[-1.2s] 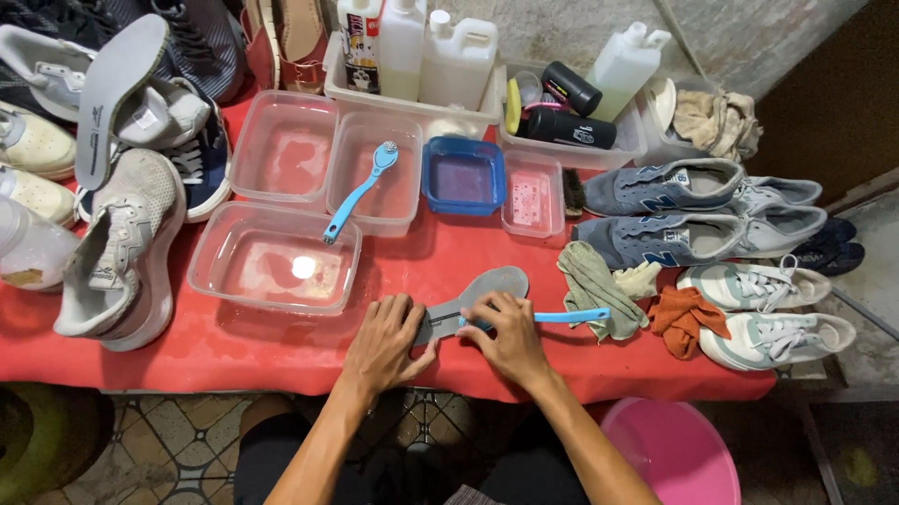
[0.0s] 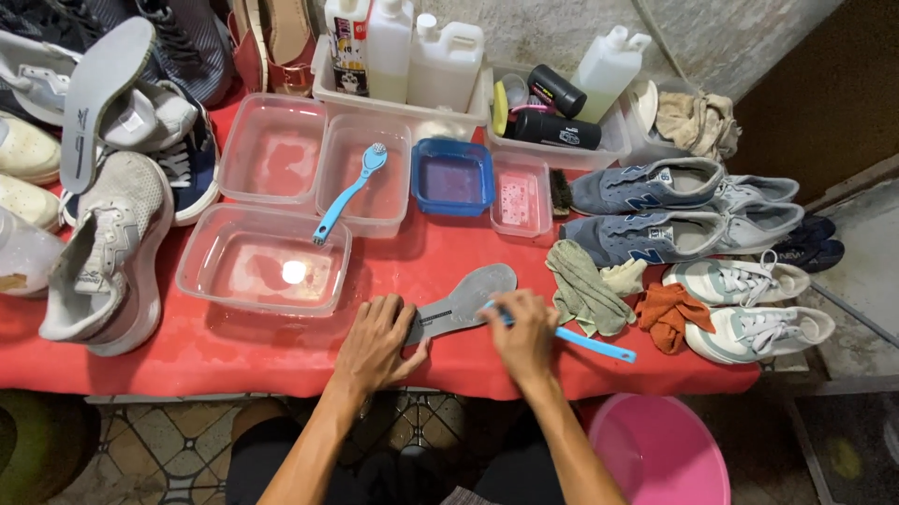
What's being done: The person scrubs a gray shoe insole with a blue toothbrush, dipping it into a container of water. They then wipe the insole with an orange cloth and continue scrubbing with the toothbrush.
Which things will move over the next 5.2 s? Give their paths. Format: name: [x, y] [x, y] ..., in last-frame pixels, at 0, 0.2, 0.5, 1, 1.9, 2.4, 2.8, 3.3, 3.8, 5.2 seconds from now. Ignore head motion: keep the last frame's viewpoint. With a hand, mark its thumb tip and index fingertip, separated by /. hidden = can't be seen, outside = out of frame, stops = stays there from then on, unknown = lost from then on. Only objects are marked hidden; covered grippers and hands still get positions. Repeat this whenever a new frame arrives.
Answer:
blue toothbrush: [562, 332] [572, 335] [567, 326] [576, 305] [565, 305] [571, 305] [554, 322] [530, 328] [541, 332] [535, 333]
left hand: [424, 341]/[411, 311] [424, 341]/[410, 312] [423, 340]/[411, 311] [424, 341]/[411, 312] [421, 336]/[416, 302] [418, 342]/[415, 306] [424, 340]/[422, 307] [423, 341]/[421, 311] [428, 314]/[416, 320] [428, 316]/[420, 311]
right hand: [477, 314]/[488, 310] [486, 310]/[495, 306] [479, 311]/[487, 306] [491, 290]/[499, 286] [486, 288]/[496, 279] [492, 279]/[505, 276] [471, 310]/[482, 298] [449, 325]/[457, 316] [455, 321]/[461, 313] [449, 331]/[454, 320]

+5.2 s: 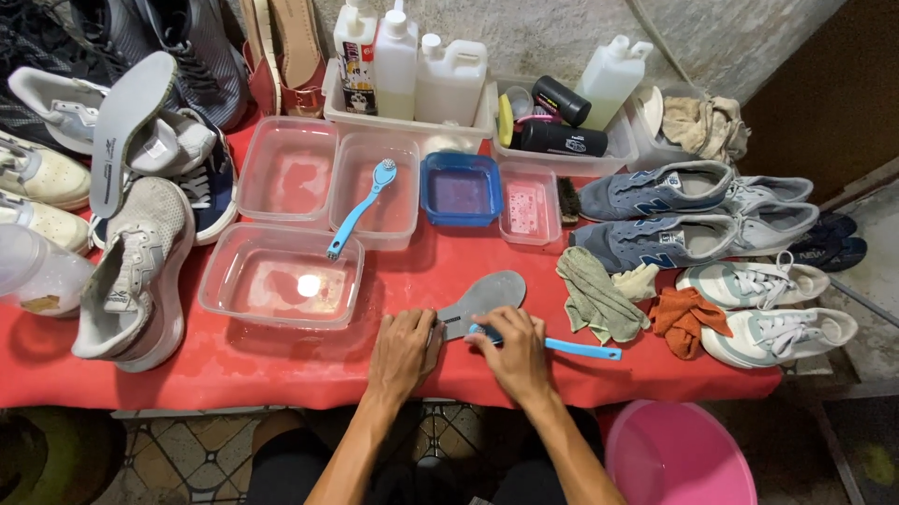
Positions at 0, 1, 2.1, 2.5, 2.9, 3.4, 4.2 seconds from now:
blue toothbrush: [549, 344] [549, 339] [544, 342] [559, 339] [564, 341] [570, 338] [547, 328]
left hand: [441, 329]/[434, 324] [449, 353]/[445, 322] [450, 346]/[448, 321] stops
right hand: [463, 344]/[468, 333] [471, 328]/[473, 306] [463, 347]/[467, 337] [475, 332]/[478, 324] [482, 318]/[492, 307] [487, 318]/[499, 311] [469, 341]/[475, 332]

